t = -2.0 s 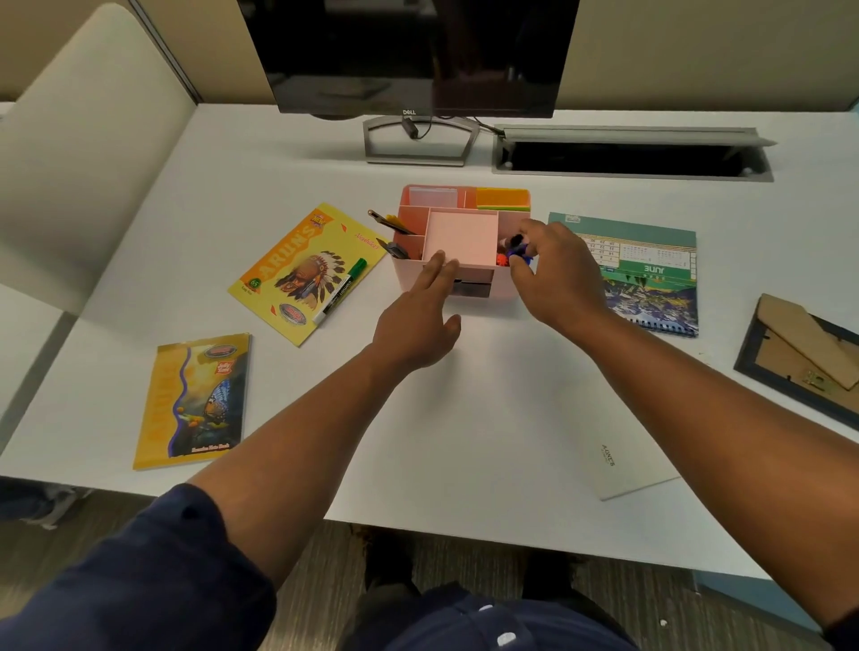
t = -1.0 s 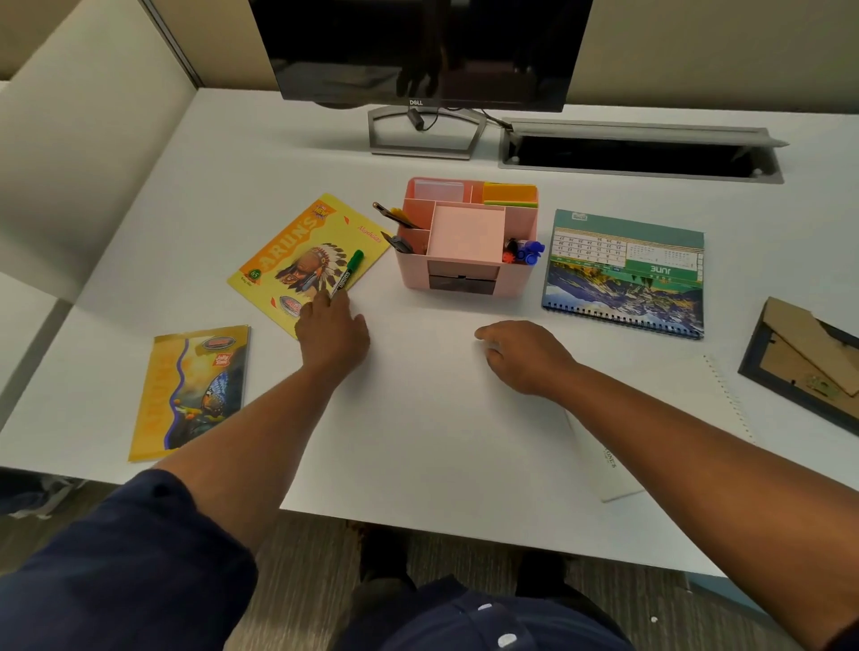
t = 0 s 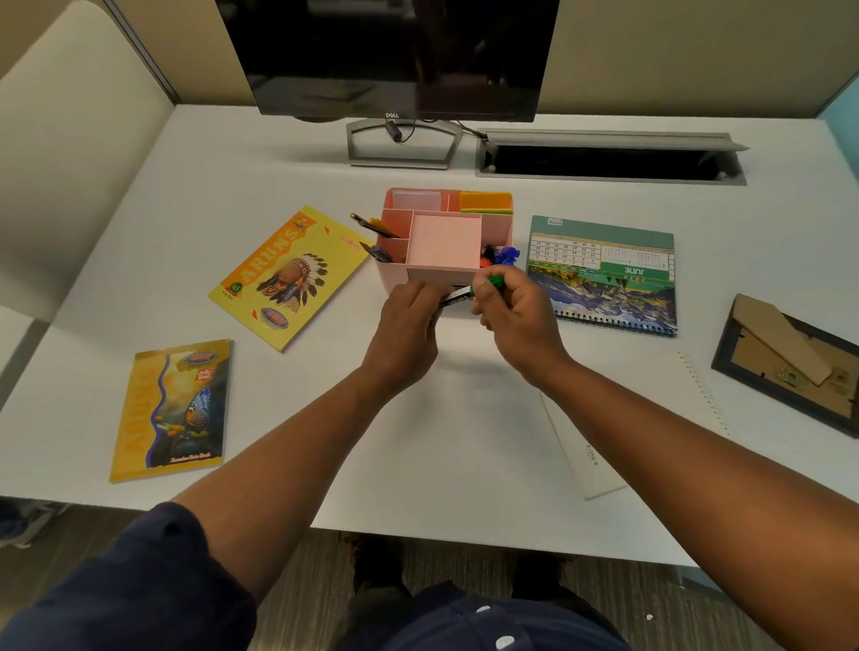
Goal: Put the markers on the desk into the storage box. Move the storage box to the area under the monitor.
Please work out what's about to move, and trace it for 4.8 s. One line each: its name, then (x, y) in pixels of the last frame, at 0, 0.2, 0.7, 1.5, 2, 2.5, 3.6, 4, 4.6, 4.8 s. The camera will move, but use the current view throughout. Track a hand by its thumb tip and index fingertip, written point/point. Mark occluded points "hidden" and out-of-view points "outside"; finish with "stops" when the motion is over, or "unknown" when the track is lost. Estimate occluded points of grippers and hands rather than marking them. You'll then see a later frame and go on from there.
green-capped marker: (470, 291) (508, 259) (512, 247) (495, 248) (497, 248) (497, 248) (496, 247) (499, 246) (363, 165) (298, 148)
pink storage box: (446, 242) (446, 242) (446, 242) (446, 242) (446, 242) (446, 242) (445, 242) (447, 239) (317, 164) (255, 151)
left hand: (437, 314)/(448, 288) (460, 309)/(451, 255) (458, 318)/(451, 257) (445, 314)/(451, 257) (446, 315)/(451, 257) (444, 319)/(450, 259) (376, 257)/(391, 245) (381, 242)/(399, 235) (230, 168)/(257, 162) (171, 156)/(196, 150)
right hand: (481, 277)/(476, 275) (529, 244)/(520, 246) (508, 244)/(510, 227) (504, 279)/(507, 235) (494, 304)/(512, 237) (496, 314)/(519, 235) (518, 256)/(502, 250) (511, 260)/(501, 240) (382, 168)/(360, 159) (320, 151)/(306, 147)

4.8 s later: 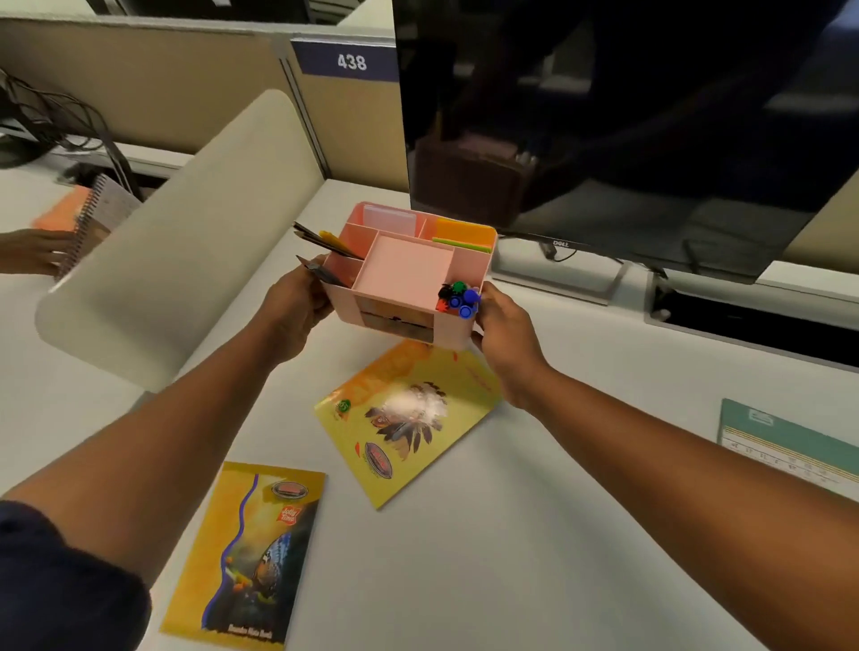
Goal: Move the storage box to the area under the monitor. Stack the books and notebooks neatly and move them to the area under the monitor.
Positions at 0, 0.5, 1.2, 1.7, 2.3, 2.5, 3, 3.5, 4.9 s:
green-capped marker: (458, 289) (389, 273) (405, 265) stops
pink storage box: (405, 276) (358, 266) (375, 258) stops
yellow Aruns notebook with headdress picture: (407, 416) (407, 416) (407, 416) (407, 416) (409, 417) (455, 468) (547, 573) outside outside
left hand: (317, 266)/(343, 260) (293, 264)/(313, 256) (308, 254)/(330, 246) (309, 252)/(328, 248) (407, 391)/(385, 367) (452, 463)/(416, 418) (521, 551)/(496, 518) (563, 617)/(559, 588) outside
right hand: (479, 290)/(462, 277) (416, 281)/(419, 269) (430, 272)/(435, 260) (429, 274)/(437, 259) (458, 423)/(469, 382) (509, 465)/(517, 421) (584, 583)/(641, 514) outside outside

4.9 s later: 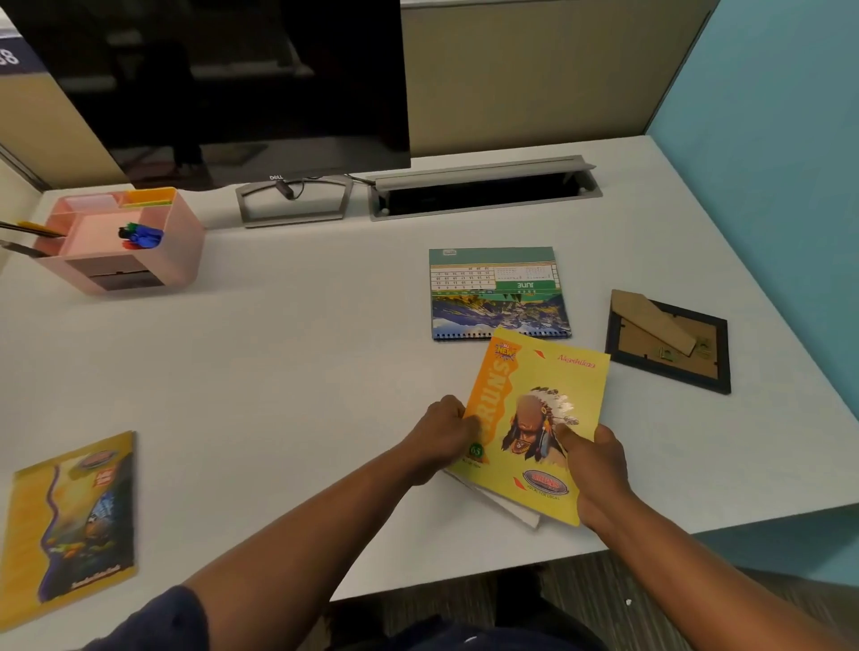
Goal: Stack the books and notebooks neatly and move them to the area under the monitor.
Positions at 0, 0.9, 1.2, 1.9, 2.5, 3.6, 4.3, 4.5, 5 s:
yellow Aruns notebook with headdress picture: (532, 424) (441, 383) (424, 381) (422, 380) (443, 354) (416, 368) (429, 373) (430, 370) (337, 411)
white spiral notepad: (503, 502) (428, 486) (360, 441) (348, 393) (302, 391) (271, 372) (315, 414) (319, 418) (281, 495)
left hand: (475, 417)/(470, 423) (371, 384)/(400, 391) (343, 392)/(361, 387) (304, 373)/(326, 368) (261, 378)/(283, 368) (223, 361)/(246, 349) (273, 401)/(281, 403) (282, 407)/(276, 414) (172, 448)/(144, 436)
right hand: (560, 424)/(564, 421) (475, 387)/(466, 370) (469, 376)/(456, 364) (450, 370)/(438, 353) (482, 343)/(468, 325) (452, 360)/(441, 342) (463, 360)/(454, 345) (464, 358)/(455, 344) (373, 390)/(362, 380)

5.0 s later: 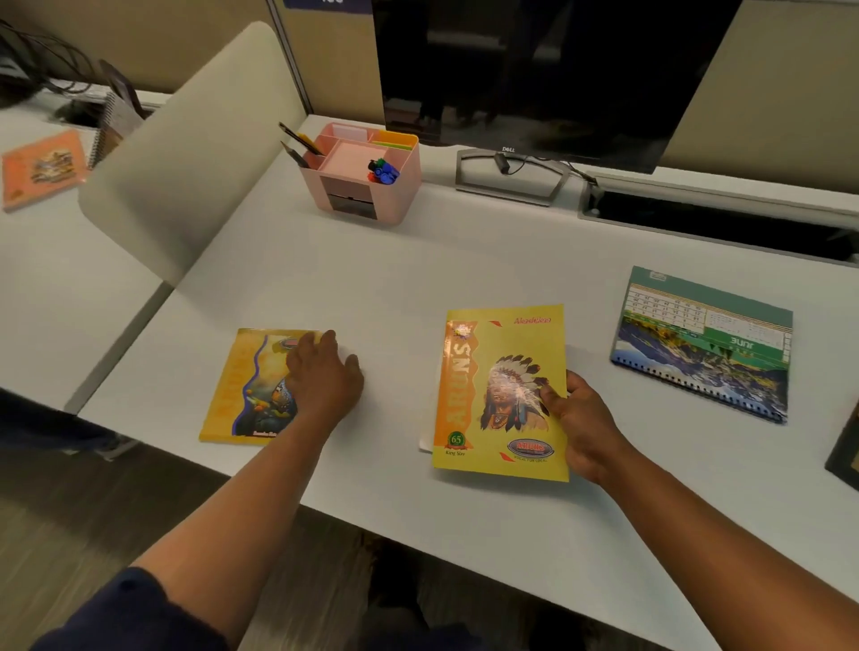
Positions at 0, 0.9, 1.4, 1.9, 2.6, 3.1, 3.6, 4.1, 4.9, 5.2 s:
yellow Aruns notebook with headdress picture: (502, 391) (457, 386) (483, 381) (485, 390) (543, 403) (541, 405) (541, 410) (564, 424) stops
white spiral notepad: (425, 442) (425, 442) hidden hidden (460, 386) (467, 389) (457, 319) (518, 396) (534, 406) (533, 405)
small yellow butterfly notebook: (266, 385) (311, 388) (405, 366) (476, 384) (538, 393) (536, 395) (539, 401) (582, 399) (585, 443) (584, 444)
left hand: (349, 360)/(330, 340) (304, 364)/(278, 357) (380, 328)/(376, 325) (447, 344)/(439, 333) (452, 373)/(439, 367) (461, 368)/(464, 369) (421, 284)/(426, 278) (488, 372)/(481, 358) (506, 395)/(486, 383) (508, 389)/(485, 380)
right hand: (541, 386)/(534, 372) (492, 374)/(486, 362) (517, 376)/(510, 362) (523, 382)/(518, 369) (569, 410)/(577, 389) (567, 415)/(573, 395) (568, 418)/(572, 396) (579, 408)/(576, 396) (574, 405)/(573, 395) (579, 400)/(574, 395)

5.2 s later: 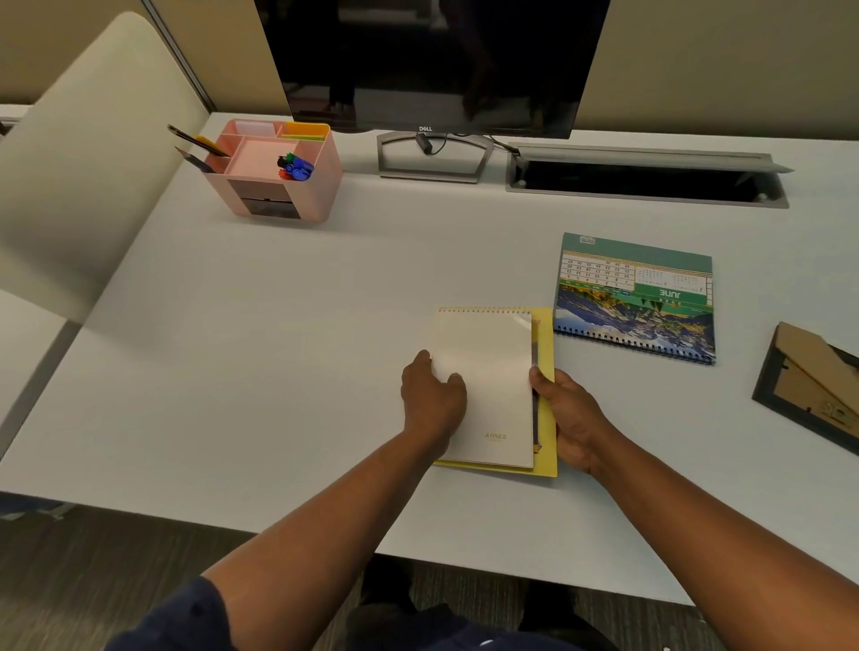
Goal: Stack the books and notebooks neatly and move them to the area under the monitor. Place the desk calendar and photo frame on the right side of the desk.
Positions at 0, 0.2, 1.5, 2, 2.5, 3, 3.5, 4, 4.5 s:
yellow Aruns notebook with headdress picture: (517, 400) (514, 403) (424, 260) (421, 242) stops
white spiral notepad: (483, 388) (480, 390) (425, 223) (420, 202) stops
small yellow butterfly notebook: (536, 419) (532, 422) (428, 260) (421, 234) stops
left hand: (457, 376)/(436, 370) (467, 366)/(431, 349) (391, 219)/(377, 208) (385, 191)/(363, 180) (405, 240)/(376, 200) (405, 236)/(378, 205) (408, 245)/(373, 205) (413, 253)/(383, 210) (550, 300)/(534, 261)
right hand: (527, 375)/(523, 370) (525, 385)/(520, 373) (476, 239)/(483, 233) (464, 221)/(476, 222) (448, 252)/(466, 220) (451, 240)/(464, 218) (453, 253)/(470, 218) (453, 261)/(471, 217) (594, 303)/(629, 272)

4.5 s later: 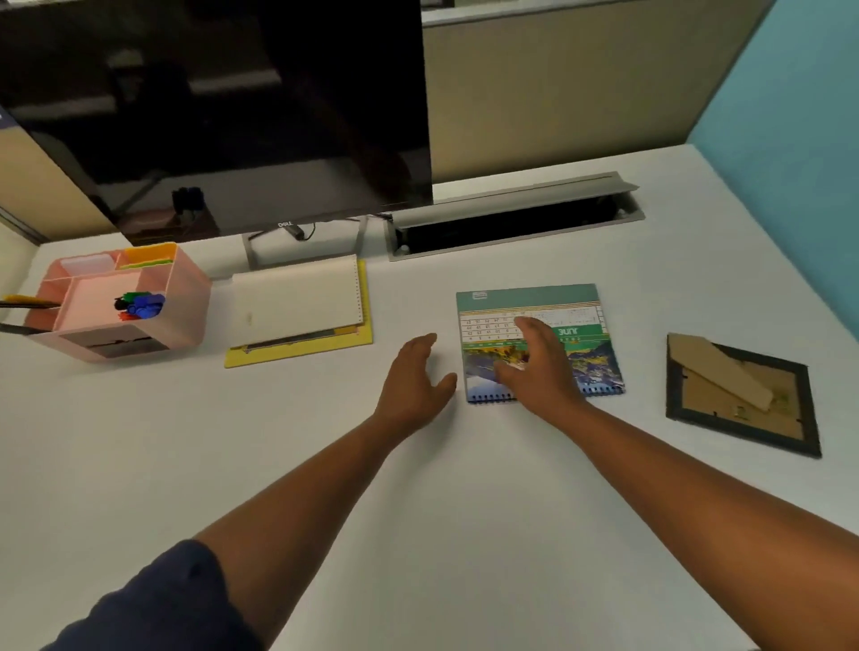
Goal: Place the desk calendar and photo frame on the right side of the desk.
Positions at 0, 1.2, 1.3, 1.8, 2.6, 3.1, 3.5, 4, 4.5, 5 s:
spiral desk calendar: (537, 341) (548, 328) (550, 324) (554, 344) (563, 321) (557, 331) (553, 361) (569, 310) (589, 232) (585, 222)
left hand: (457, 376)/(432, 336) (483, 337)/(480, 335) (479, 326)/(474, 328) (484, 287)/(479, 281) (490, 287)/(497, 298) (460, 306)/(502, 316) (471, 352)/(507, 346) (497, 298)/(529, 292) (519, 229)/(540, 235) (515, 228)/(536, 232)
right hand: (501, 366)/(525, 325) (621, 358)/(655, 335) (625, 353)/(661, 329) (653, 316)/(670, 321) (676, 307)/(683, 299) (648, 354)/(633, 356) (619, 398)/(613, 381) (630, 347)/(625, 322) (647, 277)/(635, 258) (636, 286)/(636, 254)

